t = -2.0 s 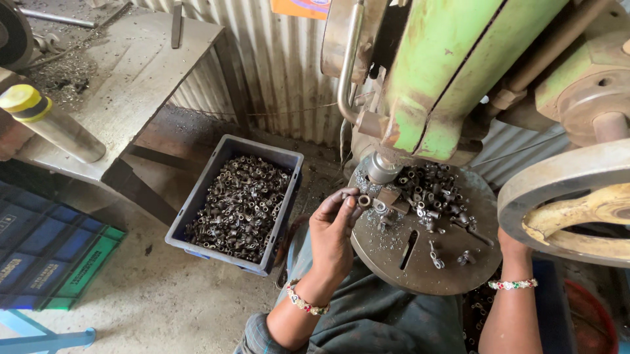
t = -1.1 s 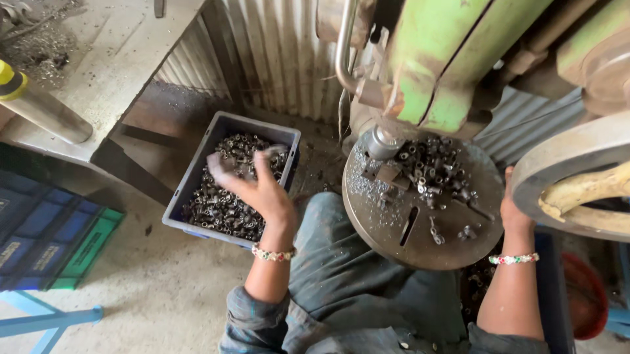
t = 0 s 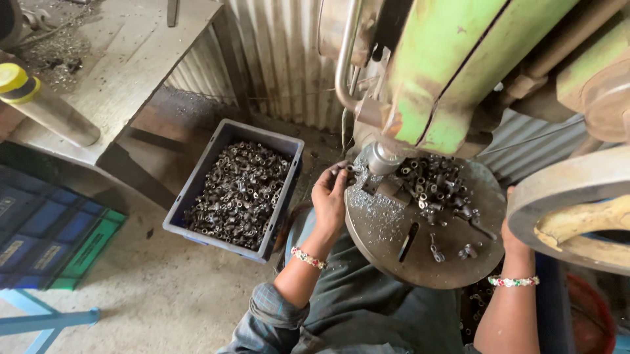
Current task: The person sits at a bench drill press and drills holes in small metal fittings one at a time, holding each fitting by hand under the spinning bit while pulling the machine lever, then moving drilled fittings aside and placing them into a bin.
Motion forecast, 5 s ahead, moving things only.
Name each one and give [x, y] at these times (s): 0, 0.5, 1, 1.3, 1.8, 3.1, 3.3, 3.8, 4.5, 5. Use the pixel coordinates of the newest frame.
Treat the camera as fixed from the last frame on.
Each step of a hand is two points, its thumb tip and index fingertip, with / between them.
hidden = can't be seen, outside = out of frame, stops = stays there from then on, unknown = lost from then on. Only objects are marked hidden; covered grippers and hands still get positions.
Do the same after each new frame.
drill press feed lever: hidden [570, 180] [580, 145] [577, 112] hidden [576, 97] [582, 161] [573, 160] [561, 159] hidden
small metal fitting: [349, 171] [364, 171] [364, 174] [364, 170] [353, 167] [366, 177] [354, 165] [365, 190] [375, 189] hidden
left hand: [344, 172]/[347, 164] [359, 170]/[365, 167] [364, 173]/[367, 170] [363, 171]/[366, 166] [344, 156]/[345, 163] [369, 160]/[367, 168] [344, 154]/[347, 163] [346, 173]/[352, 184] [359, 188]/[359, 175] [269, 158]/[255, 146]
right hand: [510, 181]/[530, 174] [515, 186]/[528, 190] [531, 128]/[540, 140] [525, 104]/[539, 114] [508, 197]/[521, 189] [534, 106]/[542, 121] [515, 177]/[548, 184] [510, 187]/[528, 175] [505, 188]/[528, 175] [510, 186]/[538, 167]

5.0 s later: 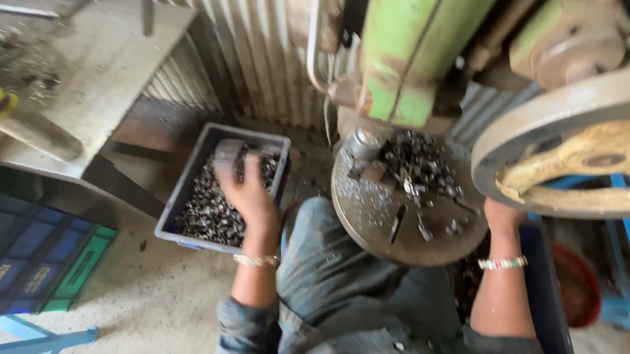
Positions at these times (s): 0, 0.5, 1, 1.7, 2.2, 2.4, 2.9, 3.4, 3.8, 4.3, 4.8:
drill press feed lever: hidden hidden hidden [553, 158] [557, 156] [558, 128] [546, 109] [554, 119] [560, 126] [549, 164] [557, 168]
small metal fitting: [424, 229] [425, 236] [392, 204] [348, 161] [352, 159] [351, 161] [350, 154] [334, 159] [342, 158] [341, 166] [345, 167]
left hand: [253, 154]/[239, 143] [417, 241]/[426, 229] [416, 242]/[414, 228] [348, 171]/[345, 160] [351, 159]/[356, 155] [351, 163]/[353, 160] [349, 152]/[352, 149] [332, 141]/[330, 160] [337, 144]/[337, 159] [338, 156]/[338, 168] [342, 158]/[345, 165]
right hand: [488, 164]/[512, 144] [489, 170]/[511, 156] [493, 172]/[503, 177] [499, 174]/[510, 181] [501, 166]/[510, 173] [510, 124]/[512, 130] [517, 96]/[511, 113] [492, 182]/[507, 174] [491, 189]/[508, 181] [495, 183]/[506, 186] [498, 185]/[507, 194]

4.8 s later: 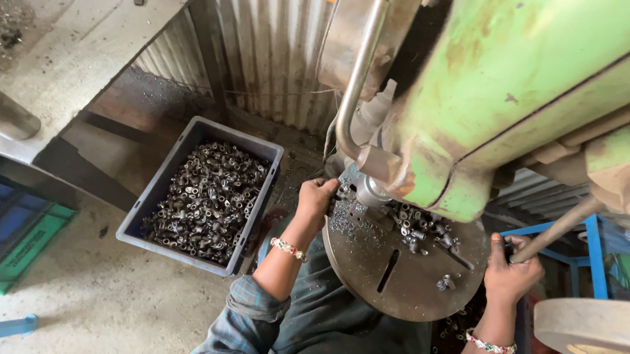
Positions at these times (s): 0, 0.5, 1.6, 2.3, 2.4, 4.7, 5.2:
drill press feed lever: [556, 231] [557, 232] [553, 185] [559, 189] [561, 189] hidden hidden
small metal fitting: [341, 194] [342, 195] [349, 185] [318, 199] [324, 204] hidden hidden
left hand: [338, 180]/[340, 187] [336, 181]/[334, 195] [350, 173]/[346, 186] [301, 178]/[311, 195] [307, 182]/[318, 198] [448, 281]/[465, 270] [429, 281]/[445, 263]
right hand: [493, 236]/[501, 247] [493, 238]/[501, 247] [509, 174]/[512, 179] [491, 205]/[507, 207] [491, 206]/[503, 214] unknown

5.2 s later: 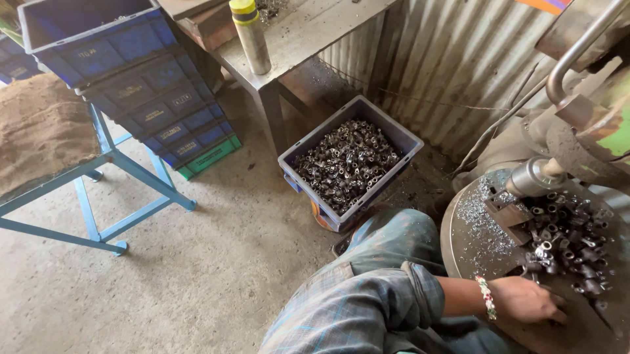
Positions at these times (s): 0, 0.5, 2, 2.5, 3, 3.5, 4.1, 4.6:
small metal fitting: hidden [471, 235] [490, 194] [496, 199] [494, 195] [496, 198] [480, 185] [486, 188]
left hand: [552, 338]/[583, 330] [487, 231]/[485, 242] [488, 198]/[493, 196] [493, 201]/[493, 200] [495, 195]/[495, 196] [493, 199]/[495, 197] [481, 175]/[471, 187] [487, 177]/[473, 187]

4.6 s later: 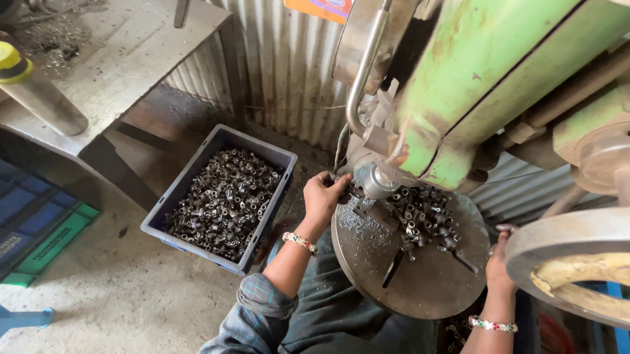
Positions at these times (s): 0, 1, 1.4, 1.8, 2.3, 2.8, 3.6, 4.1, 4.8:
drill press feed lever: [561, 205] [546, 190] [557, 219] [558, 204] hidden hidden [562, 220] [552, 209] [558, 219]
small metal fitting: [350, 188] [364, 191] [342, 197] hidden hidden hidden hidden hidden hidden
small metal fitting: hidden hidden hidden hidden hidden [353, 229] [359, 194] [362, 198] [339, 189]
left hand: [349, 176]/[342, 187] [367, 180]/[365, 193] [328, 185]/[333, 198] [285, 203]/[299, 197] [408, 270]/[412, 265] [357, 233]/[356, 228] [356, 196]/[356, 189] [359, 197]/[363, 193] [338, 178]/[336, 188]
right hand: [504, 227]/[500, 225] [516, 157]/[513, 160] [501, 234]/[519, 229] [493, 217]/[513, 211] [500, 221]/[508, 205] [495, 218]/[515, 218] [504, 226]/[523, 230] [524, 186]/[525, 195] [519, 222]/[510, 229]

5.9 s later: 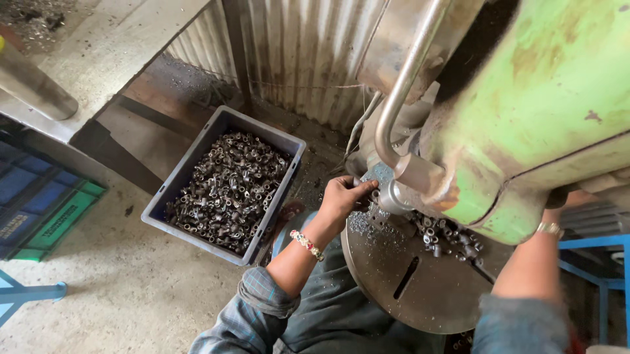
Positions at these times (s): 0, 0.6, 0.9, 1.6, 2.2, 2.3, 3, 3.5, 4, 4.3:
drill press feed lever: hidden [605, 210] hidden hidden hidden hidden [592, 229] [603, 206] [592, 222] [605, 204]
small metal fitting: [372, 193] [354, 193] [297, 176] hidden hidden hidden hidden hidden hidden hidden
small metal fitting: hidden hidden hidden hidden [363, 220] [346, 205] [371, 187] [370, 190] [365, 182] [356, 183]
left hand: [375, 181]/[370, 190] [342, 181]/[345, 189] [280, 184]/[297, 185] [437, 256]/[436, 249] [374, 227]/[368, 222] [350, 197]/[348, 199] [369, 177]/[368, 180] [372, 187]/[371, 188] [361, 173]/[356, 179] [353, 165]/[347, 182]
right hand: [567, 145]/[562, 165] [533, 221]/[539, 224] [529, 220]/[551, 213] [540, 223]/[557, 209] [523, 221]/[518, 230] [525, 223]/[528, 228] [532, 223]/[545, 230] [555, 175]/[558, 186] [536, 206]/[543, 216] [522, 220]/[532, 225]

